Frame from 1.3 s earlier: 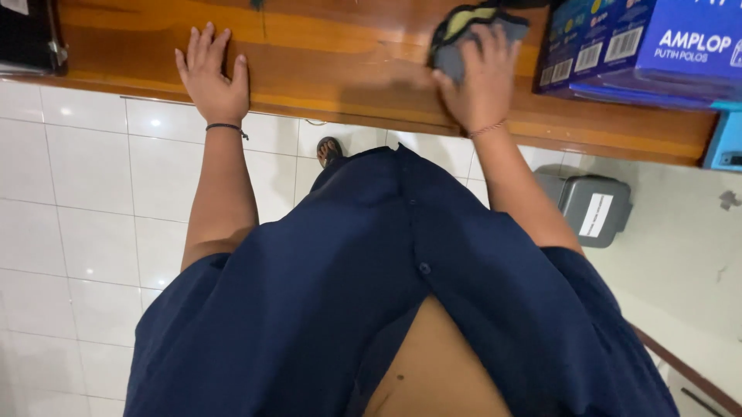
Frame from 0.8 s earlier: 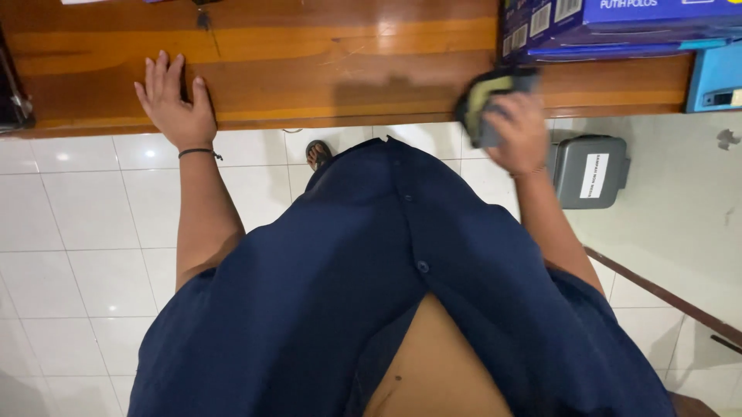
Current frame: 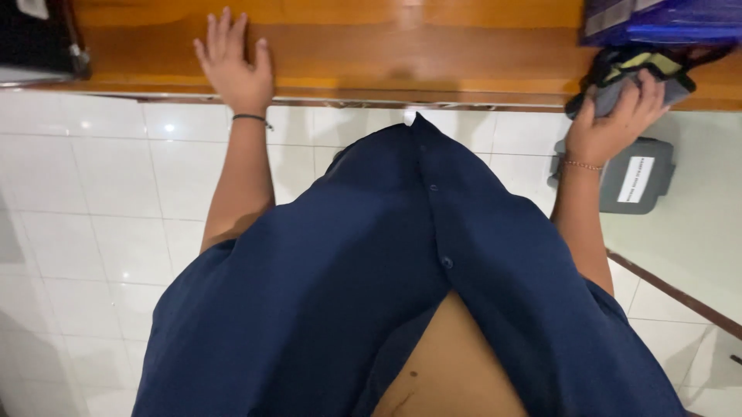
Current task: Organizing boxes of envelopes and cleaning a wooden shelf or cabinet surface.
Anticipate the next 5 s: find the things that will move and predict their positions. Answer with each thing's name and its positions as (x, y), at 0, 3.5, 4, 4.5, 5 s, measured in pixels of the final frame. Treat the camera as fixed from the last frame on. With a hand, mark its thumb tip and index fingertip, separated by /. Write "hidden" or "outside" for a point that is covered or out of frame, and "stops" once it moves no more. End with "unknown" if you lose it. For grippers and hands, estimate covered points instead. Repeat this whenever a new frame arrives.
gray and yellow cleaning cloth: (626, 79) hidden (254, 72) (248, 93) (370, 102)
right hand: (597, 88)/(619, 81) (399, 54)/(425, 16) (403, 59)/(428, 21) (396, 64)/(420, 30) (398, 68)/(416, 43)

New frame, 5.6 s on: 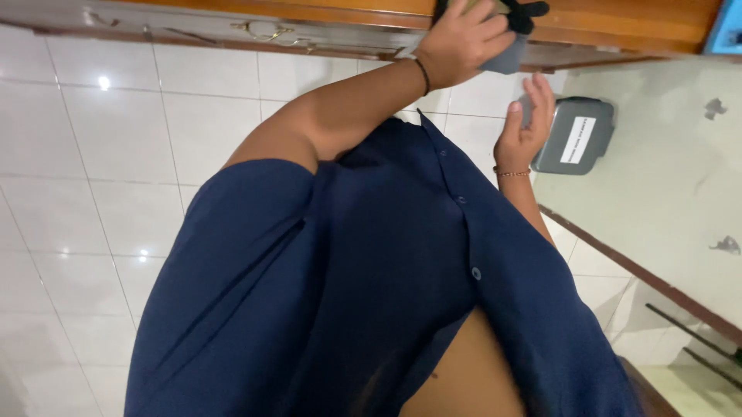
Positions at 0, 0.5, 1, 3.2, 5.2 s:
gray and yellow cleaning cloth: (499, 30) (330, 20) outside (55, 29) outside
left hand: (489, 44)/(507, 34) (321, 48)/(325, 10) (69, 141)/(9, 123) (46, 26)/(39, 24) outside
right hand: (518, 102)/(524, 81) (323, 22)/outside outside outside outside

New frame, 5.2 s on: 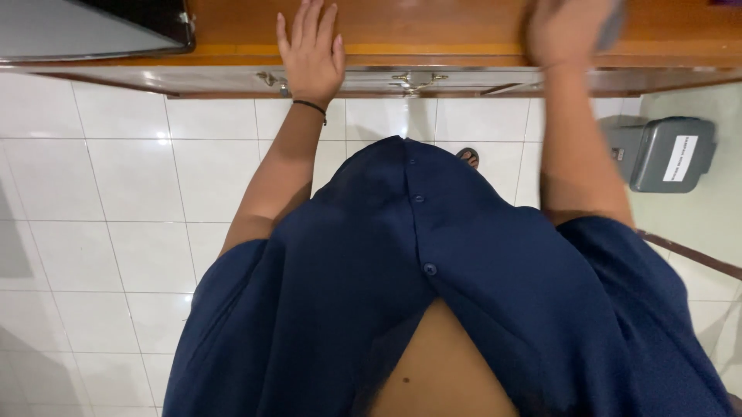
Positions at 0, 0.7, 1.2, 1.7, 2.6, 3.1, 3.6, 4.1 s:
gray and yellow cleaning cloth: (594, 23) outside outside (738, 44) outside (673, 16) (607, 10) outside
left hand: (338, 35)/(334, 6) (328, 34)/(330, 6) (498, 13)/outside (499, 14)/outside (498, 19)/outside (486, 53)/(478, 16) (437, 80)/(418, 13) (430, 87)/(419, 18)
right hand: outside (728, 69)/outside outside (716, 69)/(730, 28) outside (710, 27)/(730, 2) (539, 34)/outside outside

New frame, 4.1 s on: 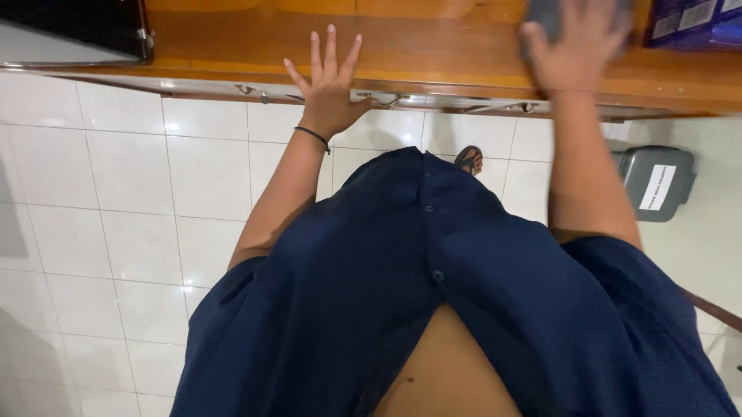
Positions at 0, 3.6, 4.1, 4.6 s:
gray and yellow cleaning cloth: (574, 21) hidden (518, 29) (574, 25)
right hand: (522, 22)/outside (505, 48)/(529, 11) (609, 98)/(602, 79) (632, 100)/(622, 92)

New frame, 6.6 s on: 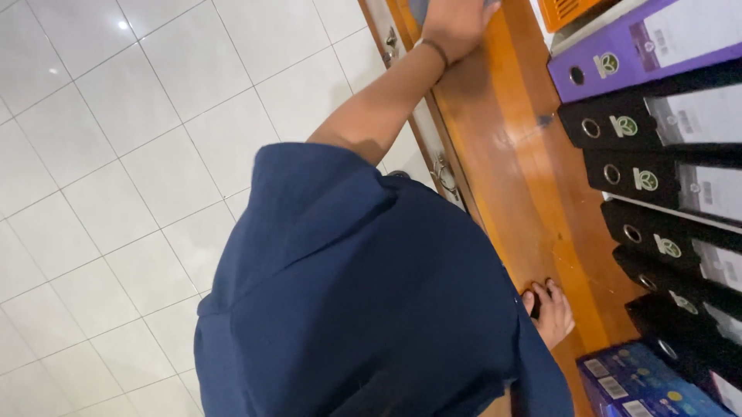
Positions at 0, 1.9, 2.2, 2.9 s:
gray and yellow cleaning cloth: hidden (465, 50) (473, 74) (492, 128)

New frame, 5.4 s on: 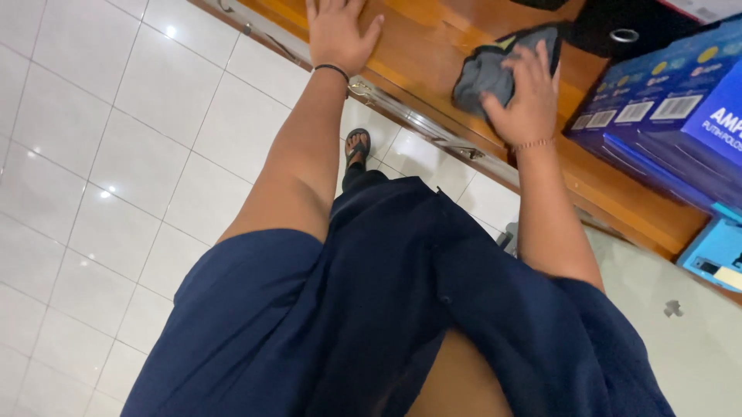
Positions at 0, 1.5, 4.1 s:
gray and yellow cleaning cloth: (501, 74) (468, 89) outside
right hand: (485, 95)/(501, 69) (444, 119)/(464, 78) (373, 65)/(396, 12)

